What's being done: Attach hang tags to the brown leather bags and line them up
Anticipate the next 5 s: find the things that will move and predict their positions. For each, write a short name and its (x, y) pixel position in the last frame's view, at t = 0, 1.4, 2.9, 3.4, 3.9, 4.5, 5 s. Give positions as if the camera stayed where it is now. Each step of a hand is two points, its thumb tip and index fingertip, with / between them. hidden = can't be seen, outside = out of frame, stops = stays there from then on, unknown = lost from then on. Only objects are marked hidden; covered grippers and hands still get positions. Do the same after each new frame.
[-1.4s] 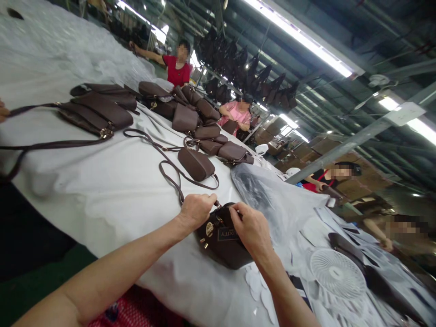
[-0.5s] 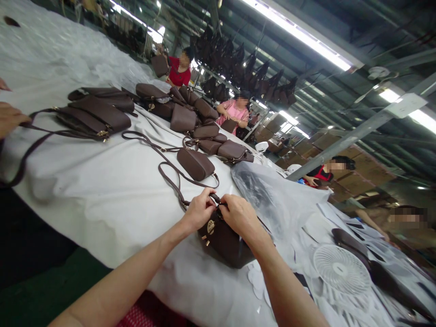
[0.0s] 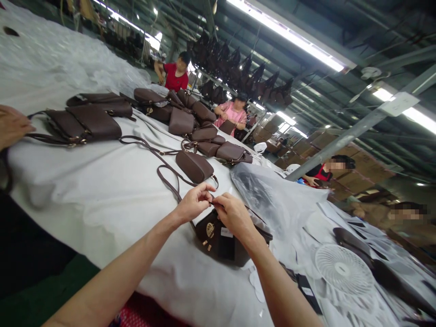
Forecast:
brown leather bag with strap: (226, 239) (226, 240) (227, 237) (229, 236) (232, 238) (242, 262) (267, 281)
black hang tag: (227, 241) (231, 226) (211, 200) (196, 212) (181, 224) (195, 243) (209, 263)
left hand: (209, 205)/(215, 193) (212, 208)/(211, 199) (199, 194)/(198, 184) (196, 205)/(204, 196) (173, 216)/(176, 202) (185, 176)/(186, 182) (267, 179)/(287, 185)
right hand: (216, 205)/(211, 206) (224, 199)/(221, 198) (213, 203)/(214, 209) (222, 210)/(221, 192) (236, 221)/(238, 215) (246, 246)/(246, 234) (267, 223)/(260, 201)

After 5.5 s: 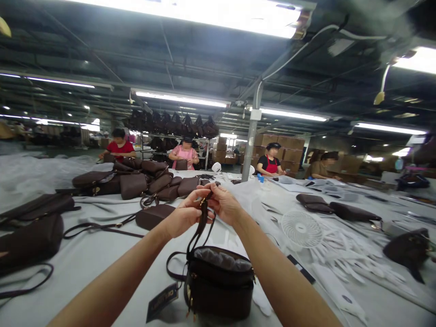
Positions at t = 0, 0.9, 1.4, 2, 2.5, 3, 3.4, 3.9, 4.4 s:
brown leather bag with strap: (219, 283) (211, 277) (210, 277) (201, 277) (202, 279) (200, 283) (201, 277) (203, 271) (209, 271)
black hang tag: (162, 301) (162, 293) (158, 291) (150, 295) (155, 291) (153, 292) (151, 293) (156, 288) (168, 283)
left hand: (204, 215)/(211, 194) (164, 202)/(162, 205) (188, 196)/(189, 204) (154, 200)/(154, 201) (205, 211)/(198, 216) (196, 203)/(194, 209) (177, 196)/(176, 199) (212, 229)/(212, 224) (214, 234)/(213, 229)
right hand: (209, 183)/(205, 188) (350, 229)/(354, 239) (256, 254)/(251, 255) (232, 244)/(236, 250) (205, 211)/(210, 215) (204, 228)/(194, 217) (227, 225)/(229, 231) (214, 219)/(214, 200) (218, 220)/(217, 212)

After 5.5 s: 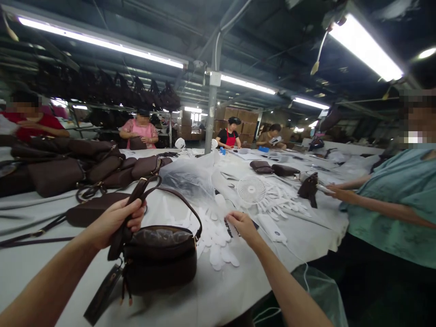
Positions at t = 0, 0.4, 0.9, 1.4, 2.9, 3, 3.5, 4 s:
brown leather bag with strap: (159, 260) (151, 267) (148, 268) (144, 274) (144, 279) (143, 279) (147, 276) (143, 276)
black hang tag: (103, 294) (85, 310) (79, 314) (66, 322) hidden hidden hidden hidden
white paper strip: hidden (213, 251) (223, 231) (197, 236) (162, 243) (162, 239) (147, 207) (156, 211)
left hand: (146, 201)/(144, 207) (146, 208)/(141, 212) (142, 205)/(138, 210) (142, 210)/(139, 212) (155, 227)/(157, 190) (157, 227)/(156, 189) (149, 208)/(155, 207) (156, 218)/(164, 215)
right hand: (227, 215)/(226, 222) (219, 245)/(219, 248) (220, 233)/(218, 245) (193, 235)/(187, 247) (153, 211)/(159, 219) (155, 206)/(160, 213) (150, 219)/(156, 215) (156, 212)/(157, 218)

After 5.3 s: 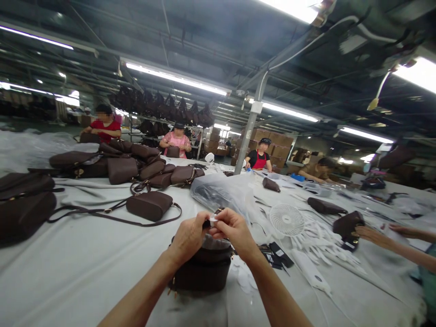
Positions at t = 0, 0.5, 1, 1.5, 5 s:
white paper strip: (213, 221) (213, 226) (211, 205) (216, 211) hidden
left hand: (204, 227)/(209, 218) (206, 227)/(209, 222) (213, 218)/(214, 210) (217, 225)/(209, 231) (210, 282)/(209, 286)
right hand: (213, 220)/(217, 221) (216, 217)/(214, 220) (217, 197)/(213, 196) (210, 194)/(211, 195) unknown

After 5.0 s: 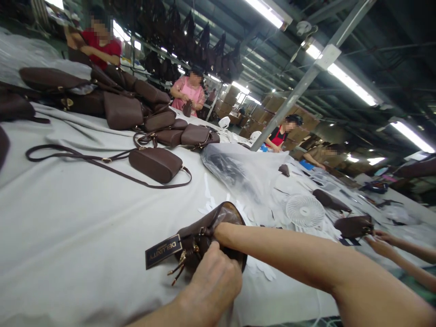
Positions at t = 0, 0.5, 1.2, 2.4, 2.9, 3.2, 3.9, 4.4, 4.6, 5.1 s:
brown leather bag with strap: (213, 243) (232, 257) (242, 271) (247, 269) (239, 261) (248, 267) (245, 268) (239, 272) (238, 272) (233, 270)
black hang tag: (163, 252) (170, 255) (181, 272) hidden hidden (193, 277) (194, 278) (192, 275) (190, 274) (178, 268)
left hand: (228, 274)/(227, 278) (225, 265)/(223, 268) (235, 299)/(226, 269) (237, 227)/(239, 227) (229, 221)/(231, 220) (271, 271)/(273, 264) (266, 266)/(265, 262) (266, 271)/(262, 268) (265, 274)/(265, 268) (261, 257)/(256, 260)

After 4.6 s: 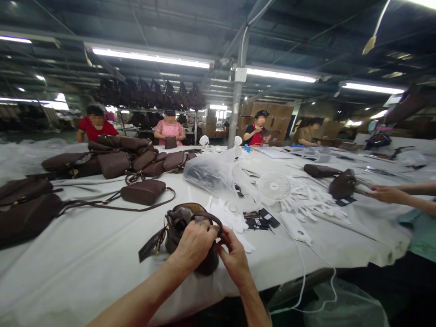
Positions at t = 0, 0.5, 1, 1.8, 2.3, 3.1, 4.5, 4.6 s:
brown leather bag with strap: (192, 240) (190, 240) (198, 243) (201, 237) (198, 239) (201, 243) (207, 235) (209, 237)
black hang tag: (152, 245) (146, 245) (146, 247) (153, 254) (155, 258) (167, 259) (170, 256) (170, 256)
left hand: (212, 235)/(214, 233) (205, 224)/(205, 228) (187, 213)/(185, 220) (195, 246)/(195, 219) (194, 245)/(198, 220) (204, 247)/(208, 223) (208, 236)/(211, 217) (209, 235)/(213, 219)
right hand: (216, 244)/(217, 227) (200, 239)/(207, 234) (209, 243)/(215, 241) (217, 221)/(208, 217) (203, 227)/(204, 226) (212, 233)/(209, 231) (209, 228)/(208, 230) (209, 228)/(207, 231)

